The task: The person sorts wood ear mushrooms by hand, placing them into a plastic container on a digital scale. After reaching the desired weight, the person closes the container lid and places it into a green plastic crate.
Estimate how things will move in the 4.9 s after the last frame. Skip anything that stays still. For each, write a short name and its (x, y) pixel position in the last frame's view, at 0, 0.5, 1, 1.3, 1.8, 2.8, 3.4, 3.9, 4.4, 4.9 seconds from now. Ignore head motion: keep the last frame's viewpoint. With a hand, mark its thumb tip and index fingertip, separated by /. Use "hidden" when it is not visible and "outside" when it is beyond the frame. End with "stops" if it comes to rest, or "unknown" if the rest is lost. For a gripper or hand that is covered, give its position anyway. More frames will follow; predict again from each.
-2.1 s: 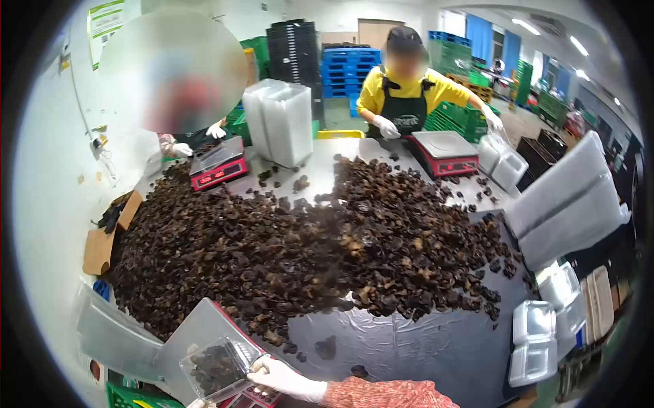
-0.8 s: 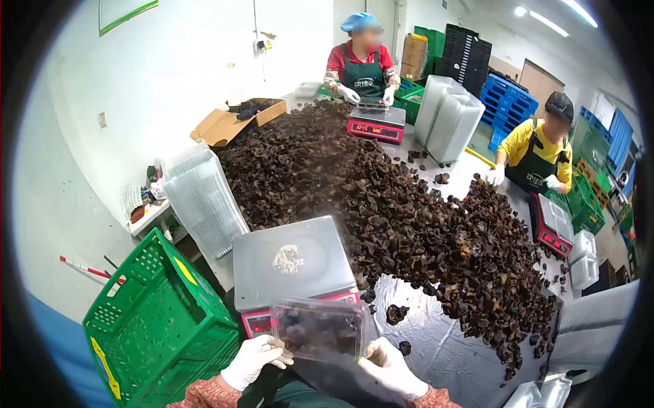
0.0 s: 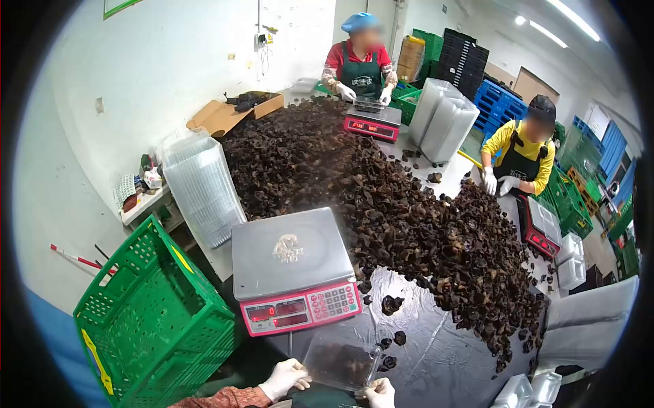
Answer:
clear plastic clamshell container: (342, 364) (310, 334) (164, 273) (167, 273) hidden hidden hidden hidden hidden hidden
clear plastic clamshell container: hidden hidden hidden hidden hidden (197, 122) (297, 246) (294, 251) stops
left hand: (305, 373)/(305, 372) (274, 348)/(267, 315) (144, 271)/(153, 271) (164, 280)/(155, 282) (193, 150)/(188, 131) (189, 154)/(183, 142) (301, 288)/(302, 273) (362, 371)/(372, 340) (379, 348)/(391, 337) (395, 314)/(402, 297)
right hand: (366, 387)/(370, 386) (355, 376)/(353, 363) (362, 358)/(355, 350) (373, 362)/(367, 354) (359, 366)/(354, 357) (374, 366)/(369, 359) (435, 390)/(435, 382) (388, 380)/(414, 357) (400, 357)/(411, 341) (410, 329)/(411, 324)

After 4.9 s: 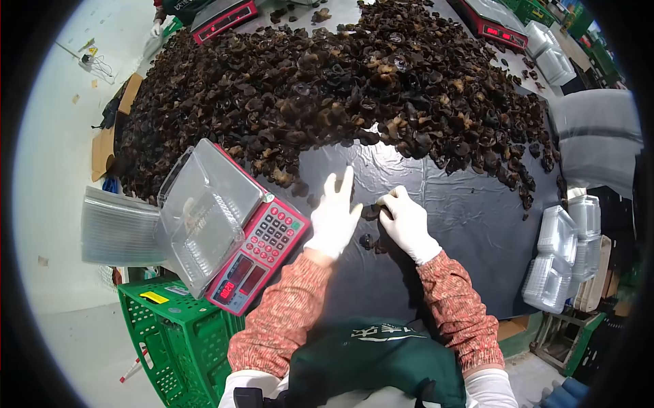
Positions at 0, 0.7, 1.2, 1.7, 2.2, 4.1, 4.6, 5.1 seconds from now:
small handful of wood ear mushrooms: (360, 242) (357, 242) (351, 247) (196, 237) (203, 234) stops
small handful of wood ear mushrooms: (376, 212) (383, 213) (384, 248) (404, 241) (277, 237) hidden hidden hidden
left hand: (353, 201)/(348, 177) (357, 252)/(358, 227) (351, 252)/(351, 243) (201, 244)/(179, 223) (193, 265)/(168, 248) unknown
right hand: (384, 209)/(381, 204) (385, 215)/(384, 210) (382, 255)/(386, 239) (406, 240)/(406, 236) (282, 244)/(274, 234) unknown

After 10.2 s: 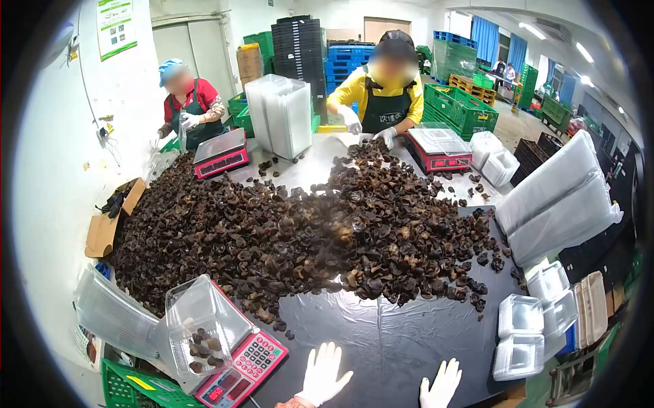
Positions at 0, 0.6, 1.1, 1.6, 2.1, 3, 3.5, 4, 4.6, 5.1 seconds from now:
large handful of wood ear mushrooms: hidden hidden hidden hidden hidden hidden (406, 245) (371, 316) (365, 358) (365, 358)

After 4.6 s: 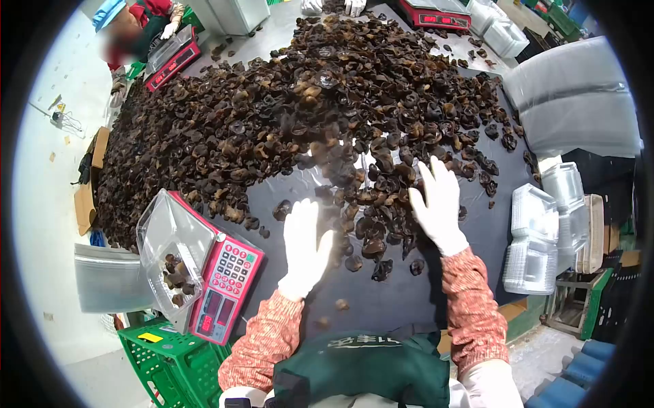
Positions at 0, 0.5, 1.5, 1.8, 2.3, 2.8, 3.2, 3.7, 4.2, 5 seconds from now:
single wood ear mushroom: hidden hidden (449, 255) (474, 322) hidden hidden hidden hidden hidden hidden
large handful of wood ear mushrooms: (373, 226) (373, 226) (373, 226) (373, 226) (373, 226) (350, 281) (338, 275) stops
left hand: (324, 236)/(316, 207) (330, 295)/(333, 281) (296, 279)/(291, 262) (297, 282)/(289, 262) (328, 327)/(312, 300) (335, 311)/(307, 277) (330, 311)/(302, 276) (312, 303)/(293, 273) stops
right hand: (412, 195)/(418, 169) (393, 298)/(389, 282) (449, 265)/(452, 252) (470, 328)/(476, 315) (433, 303)/(450, 271) (393, 297)/(393, 277) (404, 288)/(399, 278) (421, 264)/(437, 240) (462, 260)/(475, 243) (360, 245)/(366, 220)

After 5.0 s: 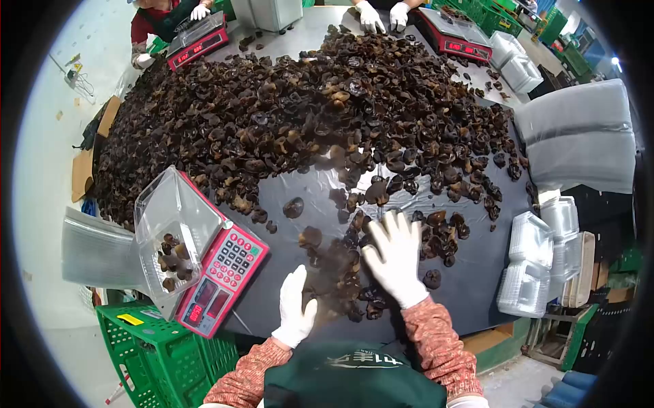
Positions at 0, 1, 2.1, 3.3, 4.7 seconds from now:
large handful of wood ear mushrooms: (342, 275) (342, 275) (342, 275) (342, 275) (330, 281)
left hand: (314, 300)/(303, 271) (312, 299)/(298, 269) (313, 298)/(301, 267) (310, 298)/(301, 268) (327, 305)/(313, 263)
right hand: (370, 251)/(379, 226) (408, 235)/(407, 228) (436, 286)/(438, 282) (392, 275)/(399, 273) (342, 301)/(333, 265)

